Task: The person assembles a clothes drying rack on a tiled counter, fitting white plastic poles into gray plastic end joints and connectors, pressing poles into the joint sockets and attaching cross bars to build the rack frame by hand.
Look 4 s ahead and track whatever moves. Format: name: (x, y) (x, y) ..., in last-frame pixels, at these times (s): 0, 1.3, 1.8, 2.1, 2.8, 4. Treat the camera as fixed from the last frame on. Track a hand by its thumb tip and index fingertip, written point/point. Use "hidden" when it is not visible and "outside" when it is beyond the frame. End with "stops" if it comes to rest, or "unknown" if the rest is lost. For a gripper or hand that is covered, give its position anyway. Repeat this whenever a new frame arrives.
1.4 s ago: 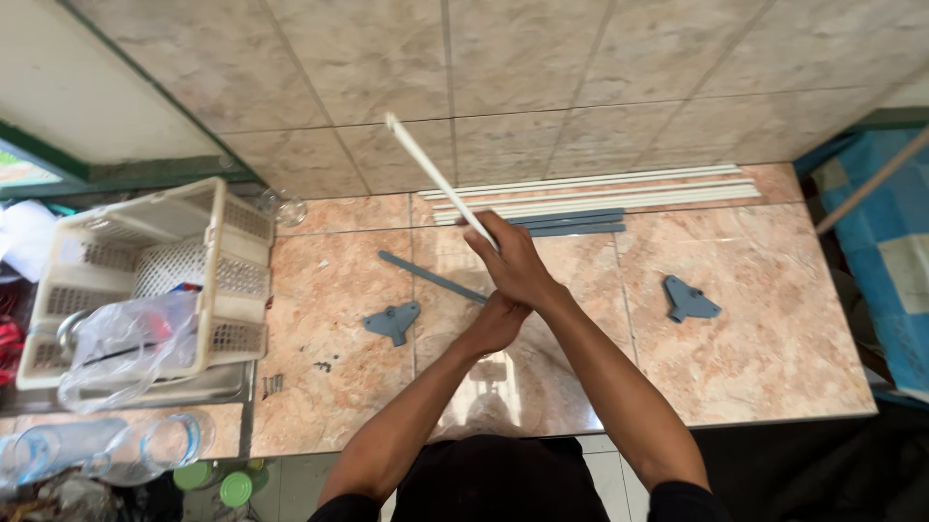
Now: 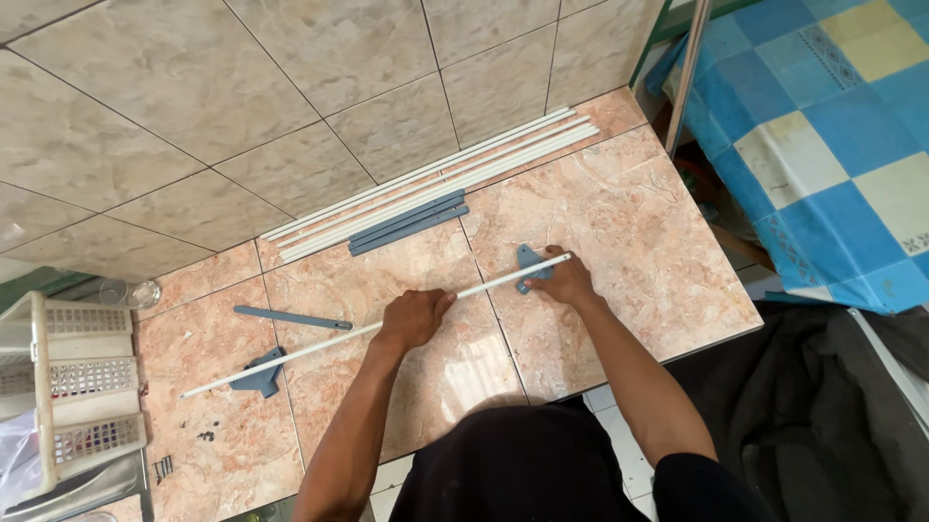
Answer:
long white pole: (373, 328) (320, 329) (338, 359) (346, 354) (359, 353) (386, 339)
gray triangular end joint: (533, 267) (556, 251) (542, 255) (537, 245) (542, 249) (550, 269)
left hand: (451, 292)/(444, 304) (441, 302)/(428, 303) (465, 299)/(452, 323) (464, 295)/(455, 306) (462, 289)/(459, 297) (481, 304)/(477, 302)
right hand: (524, 282)/(543, 250) (553, 272)/(561, 237) (537, 274)/(545, 240) (537, 265)/(543, 234) (551, 265)/(551, 251) (551, 263)/(556, 264)

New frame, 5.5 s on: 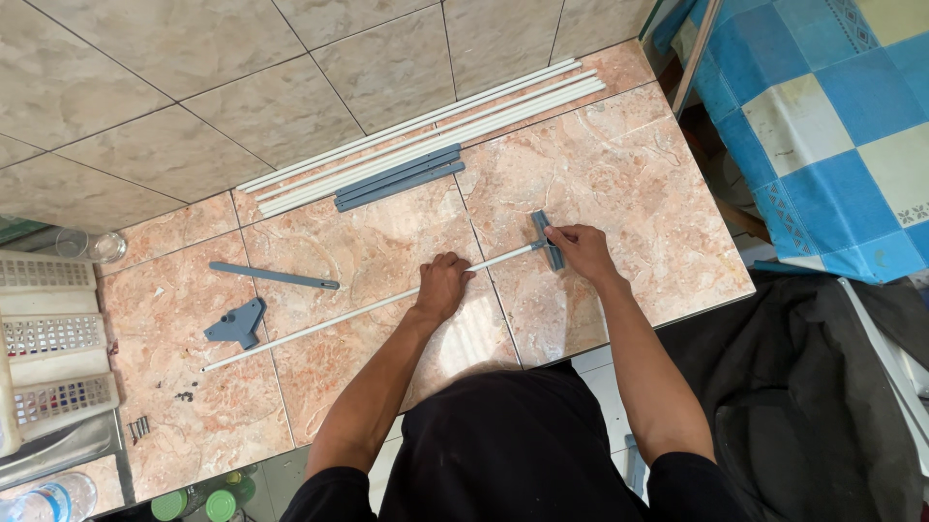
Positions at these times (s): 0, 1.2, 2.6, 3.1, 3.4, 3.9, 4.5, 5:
left hand: (471, 275)/(468, 272) (271, 353)/(272, 347) (139, 418)/(140, 414) (186, 370)/(182, 362) (271, 367)/(268, 356) (387, 437)/(388, 427) (507, 515)/(511, 504) (570, 507)/(577, 501)
right hand: (547, 232)/(554, 233) (333, 320)/(336, 317) (179, 406)/(181, 399) (222, 377)/(224, 371) (307, 368)/(302, 361) (430, 441)/(430, 432) (505, 513)/(508, 503) (563, 499)/(564, 492)

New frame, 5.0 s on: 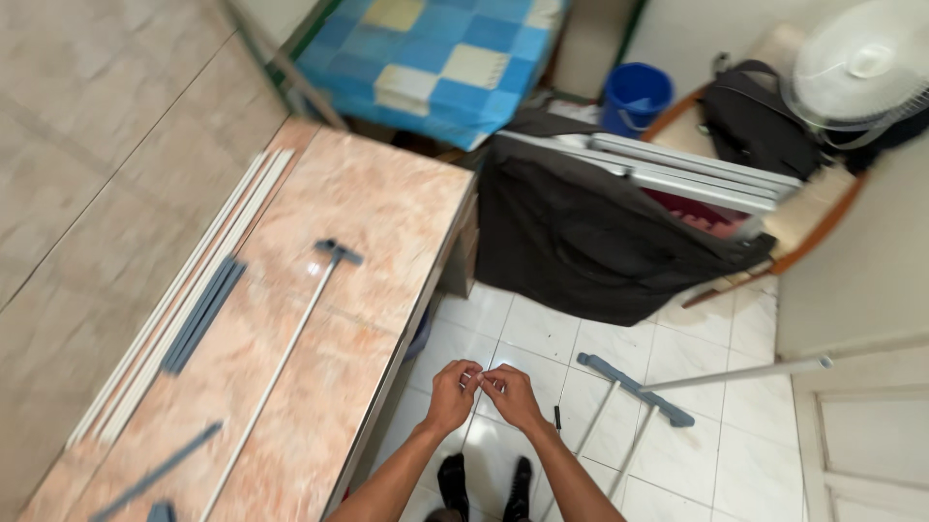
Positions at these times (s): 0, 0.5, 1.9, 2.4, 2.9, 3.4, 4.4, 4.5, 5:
black-handled screwdriver: (557, 421) hidden (601, 329) (622, 290) (426, 314) (282, 396) (307, 393) (296, 386) (249, 338)
left hand: (480, 375)/(481, 368) (553, 341)/(555, 338) (585, 301)/(587, 301) (584, 291)/(583, 293) (386, 327)/(388, 321) (206, 415)/(206, 404) (206, 341)/(208, 336) (196, 334)/(196, 325) (202, 259)/(194, 252)
right hand: (482, 381)/(482, 379) (582, 376)/(582, 379) (616, 309)/(619, 304) (644, 274)/(644, 262) (409, 331)/(419, 325) (206, 435)/(206, 412) (239, 319)/(241, 314) (246, 306)/(248, 301) (240, 258)/(240, 257)

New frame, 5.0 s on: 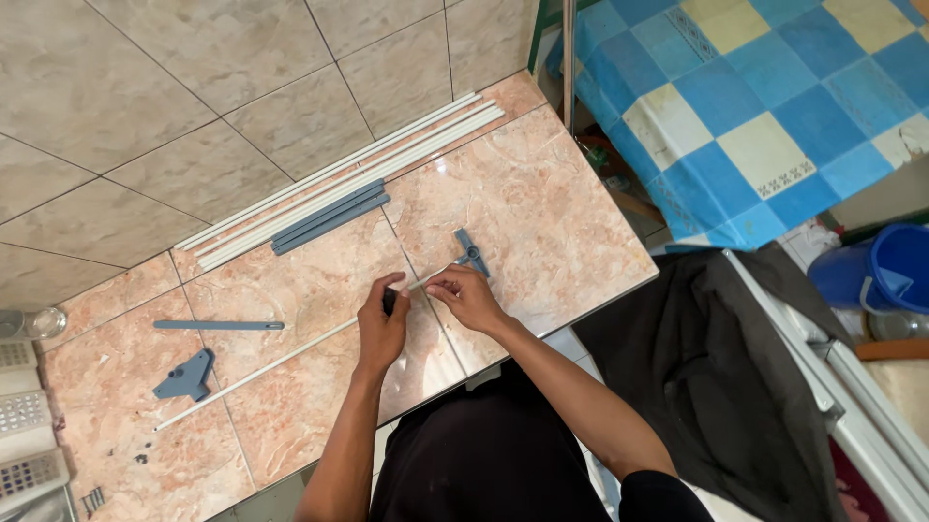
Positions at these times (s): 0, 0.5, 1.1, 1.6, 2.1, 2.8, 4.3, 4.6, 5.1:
black-handled screwdriver: (389, 302) (431, 291) (462, 269) hidden hidden (439, 286) (427, 241) (444, 231) (452, 230)
left hand: (407, 290)/(405, 276) (445, 277)/(438, 272) (467, 264)/(464, 262) (469, 263)/(465, 260) (468, 259)/(465, 257) (473, 253)/(466, 252) (431, 231)/(427, 229) (452, 227)/(444, 220) (462, 228)/(454, 219)
right hand: (430, 290)/(431, 285) (448, 273)/(449, 264) (506, 249)/(491, 234) (495, 265)/(486, 243) (496, 266)/(486, 242) (492, 271)/(482, 243) stops

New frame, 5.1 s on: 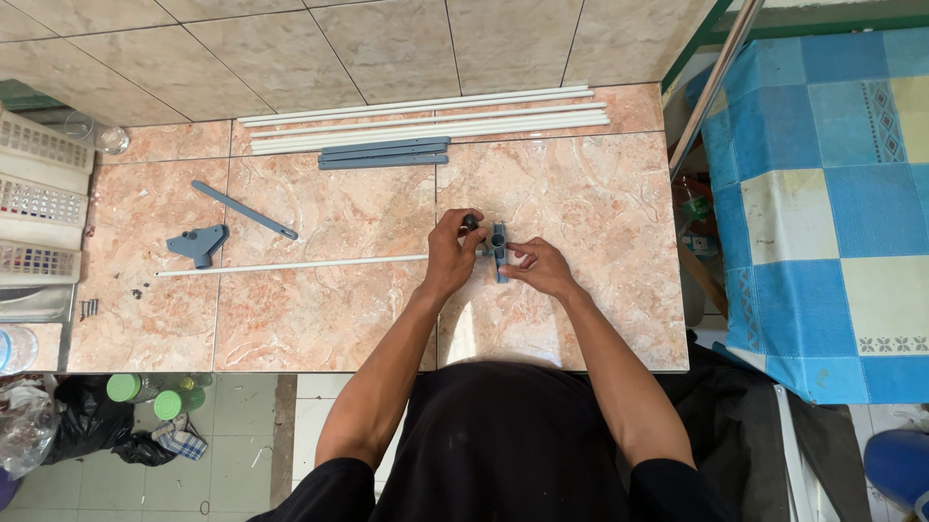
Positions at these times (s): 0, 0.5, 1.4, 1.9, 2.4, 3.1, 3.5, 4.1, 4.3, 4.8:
left hand: (483, 229)/(479, 216) (484, 230)/(481, 216) (480, 232)/(484, 217) (479, 229)/(491, 215) (474, 227)/(488, 212) (477, 224)/(492, 211) stops

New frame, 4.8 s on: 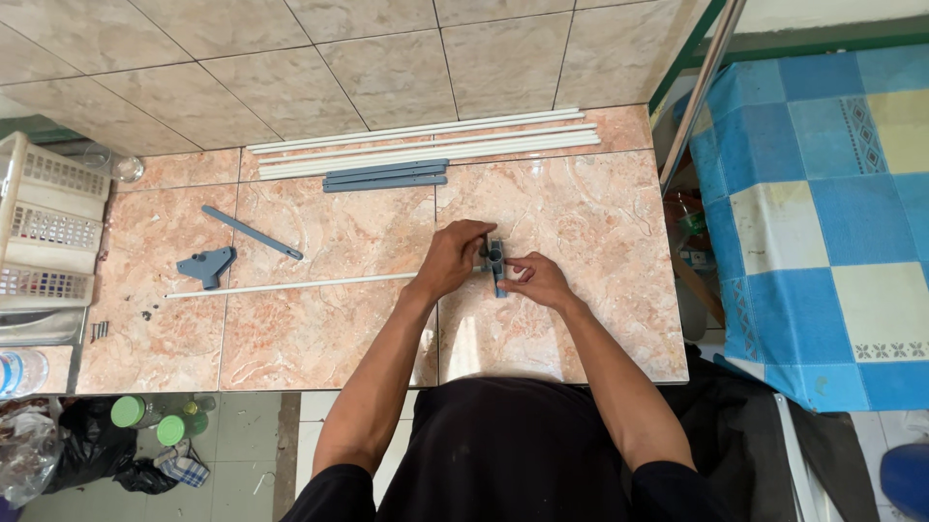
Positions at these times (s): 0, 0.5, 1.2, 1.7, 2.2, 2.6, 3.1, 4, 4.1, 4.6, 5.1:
long white pole: (324, 283) (324, 283) (324, 283) (324, 283) (324, 283) (324, 283) (305, 291) (323, 284) (318, 285) (309, 281) (309, 281)
black-handled screwdriver: (485, 245) (483, 242) (480, 244) (473, 255) (369, 292) (277, 331) (202, 338) (193, 330) (184, 333) (139, 324) (139, 324)
left hand: (483, 241)/(496, 227) (491, 243)/(493, 231) (487, 246)/(487, 233) (471, 252)/(487, 238) (361, 270)/(349, 261) (273, 320)/(265, 325) (210, 329)/(206, 334) (206, 320)/(195, 327) (200, 319)/(190, 327) (128, 300)/(123, 296) (140, 269)/(137, 258)
right hand: (500, 289)/(506, 264) (500, 287)/(505, 262) (498, 286)/(504, 262) (495, 286)/(504, 266) (505, 283)/(534, 257) (390, 330)/(391, 313) (307, 315)/(299, 295) (296, 297)/(295, 275) (275, 301)/(271, 279) (172, 319)/(162, 305) (163, 284)/(178, 273)

